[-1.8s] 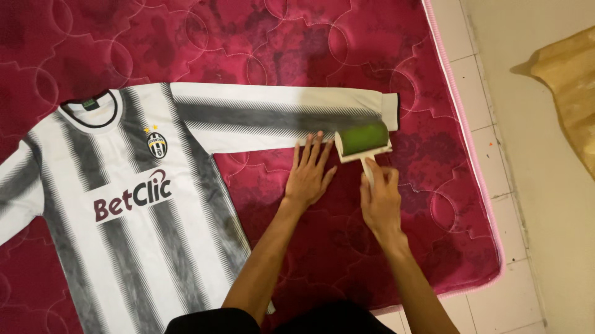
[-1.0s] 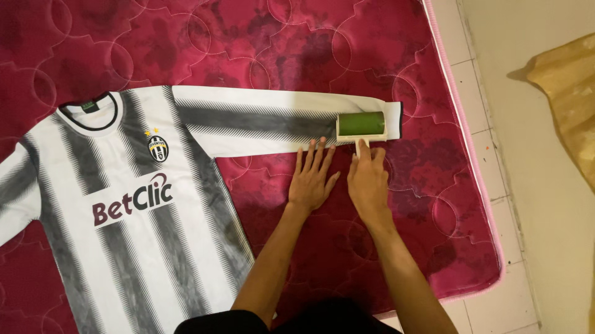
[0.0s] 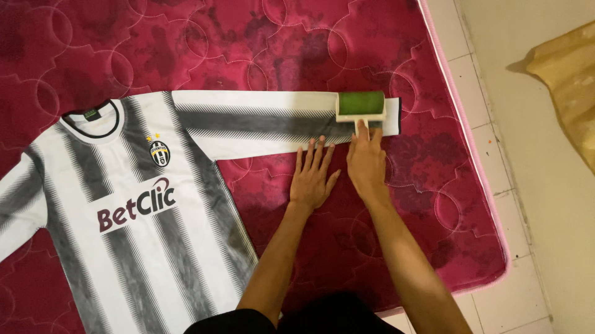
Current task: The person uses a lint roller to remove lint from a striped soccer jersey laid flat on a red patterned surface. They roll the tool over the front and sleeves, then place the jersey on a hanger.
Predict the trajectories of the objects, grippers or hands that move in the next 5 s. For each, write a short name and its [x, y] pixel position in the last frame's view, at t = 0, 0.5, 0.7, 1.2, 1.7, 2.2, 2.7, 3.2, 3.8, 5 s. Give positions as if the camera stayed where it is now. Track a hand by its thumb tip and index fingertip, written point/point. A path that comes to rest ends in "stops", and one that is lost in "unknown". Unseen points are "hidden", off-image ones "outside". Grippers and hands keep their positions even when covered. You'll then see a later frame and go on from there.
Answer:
green lint roller with white handle: [361, 109] [359, 136] [359, 131] [360, 150] [388, 154] [398, 112] [391, 145] [388, 128] [389, 127] [403, 185]
left hand: [339, 172]/[331, 144] [337, 172]/[330, 144] [338, 171]/[330, 143] [336, 170]/[328, 142] [334, 171]/[327, 143] [335, 173]/[328, 145] [331, 177]/[324, 148] [330, 177]/[324, 150] [320, 197]/[315, 171] [328, 266]/[317, 238]
right hand: [353, 137]/[360, 122] [351, 166]/[359, 147] [351, 160]/[360, 142] [353, 179]/[361, 162] [380, 184]/[389, 166] [390, 139]/[398, 122] [383, 176]/[389, 157] [381, 157]/[387, 139] [379, 157]/[389, 139] [375, 221]/[399, 199]

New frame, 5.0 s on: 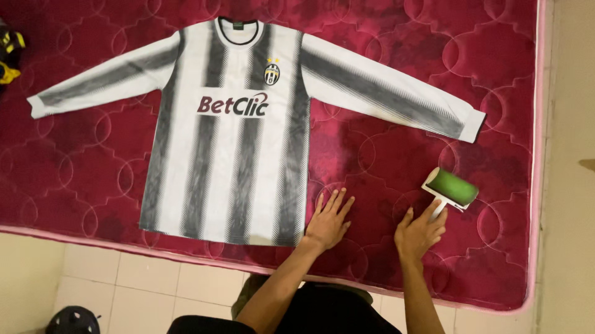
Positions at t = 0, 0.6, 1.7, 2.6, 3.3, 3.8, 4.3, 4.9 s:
green lint roller with white handle: [449, 192] [427, 183] [427, 183] [427, 183] hidden hidden hidden hidden
left hand: [349, 223]/[352, 196] [327, 240]/[330, 218] [149, 222]/[132, 203] [157, 218]/[134, 201] [161, 223]/[140, 208] [127, 214]/[121, 206] [73, 205]/[68, 201] [35, 202]/[32, 198]
right hand: [408, 210]/[440, 200] [372, 245]/[411, 242] [218, 222]/[239, 201] [226, 204]/[238, 180] [211, 197]/[234, 179] [198, 183]/[223, 168] [124, 172]/[140, 150] [80, 179]/[88, 161]

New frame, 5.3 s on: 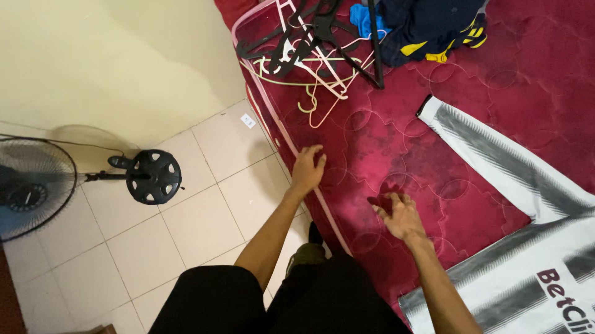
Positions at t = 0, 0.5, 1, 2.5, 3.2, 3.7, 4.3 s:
pale pink plastic hanger: [307, 54] [307, 54] [300, 60] [315, 74] [345, 166] [358, 204] [396, 248]
thin pink wire hanger: [337, 88] [337, 88] [337, 88] [337, 88] [337, 88] [346, 108] [368, 121]
left hand: [324, 156]/[321, 146] [296, 94]/[281, 81] [284, 83]/[270, 66] [336, 107]/[336, 103] [378, 199]/[382, 193] [377, 238]/[373, 202] [378, 260]/[376, 225]
right hand: [376, 209]/[388, 194] [374, 186]/[385, 172] [373, 185]/[383, 172] [374, 183]/[384, 178] [407, 188]/[405, 182] [413, 241]/[408, 234] [434, 300]/[432, 291]

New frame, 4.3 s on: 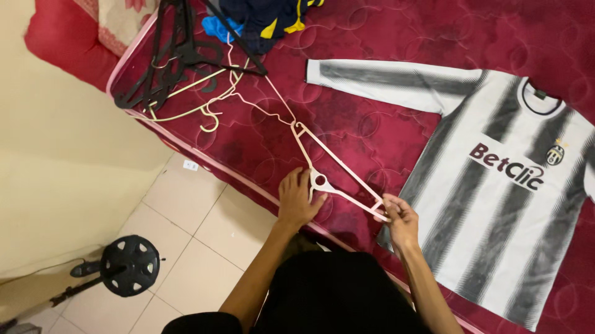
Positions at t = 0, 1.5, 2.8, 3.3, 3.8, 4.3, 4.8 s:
pale pink plastic hanger: [332, 176] [501, 202] outside outside outside outside [594, 89]
thin pink wire hanger: [260, 93] [256, 107] stops
left hand: [326, 195]/[308, 168] [502, 189]/[499, 183] [571, 93]/[562, 87] [571, 74]/[564, 68] [585, 72]/[579, 68] outside/[588, 70] outside/[594, 67]
right hand: [388, 202]/[384, 196] [505, 256]/[511, 248] outside outside outside outside outside

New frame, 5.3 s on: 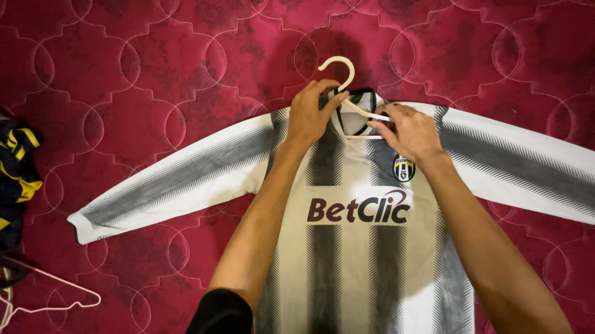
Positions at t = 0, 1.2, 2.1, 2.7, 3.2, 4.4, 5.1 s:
pale pink plastic hanger: [342, 107] [327, 102] [328, 103] [329, 100] [343, 95] [346, 84] [357, 81]
left hand: [346, 95]/[337, 84] [326, 84]/[323, 82] [329, 90]/[326, 85] [334, 99]/[324, 84] [306, 109]/[299, 86] [293, 104]/[289, 91] [293, 99]/[289, 90]
right hand: [371, 123]/[382, 110] [392, 130]/[407, 109] [405, 127]/[403, 110] [357, 115]/[359, 108] [376, 109]/[378, 101] [369, 89]/[373, 82] [374, 92]/[378, 75]

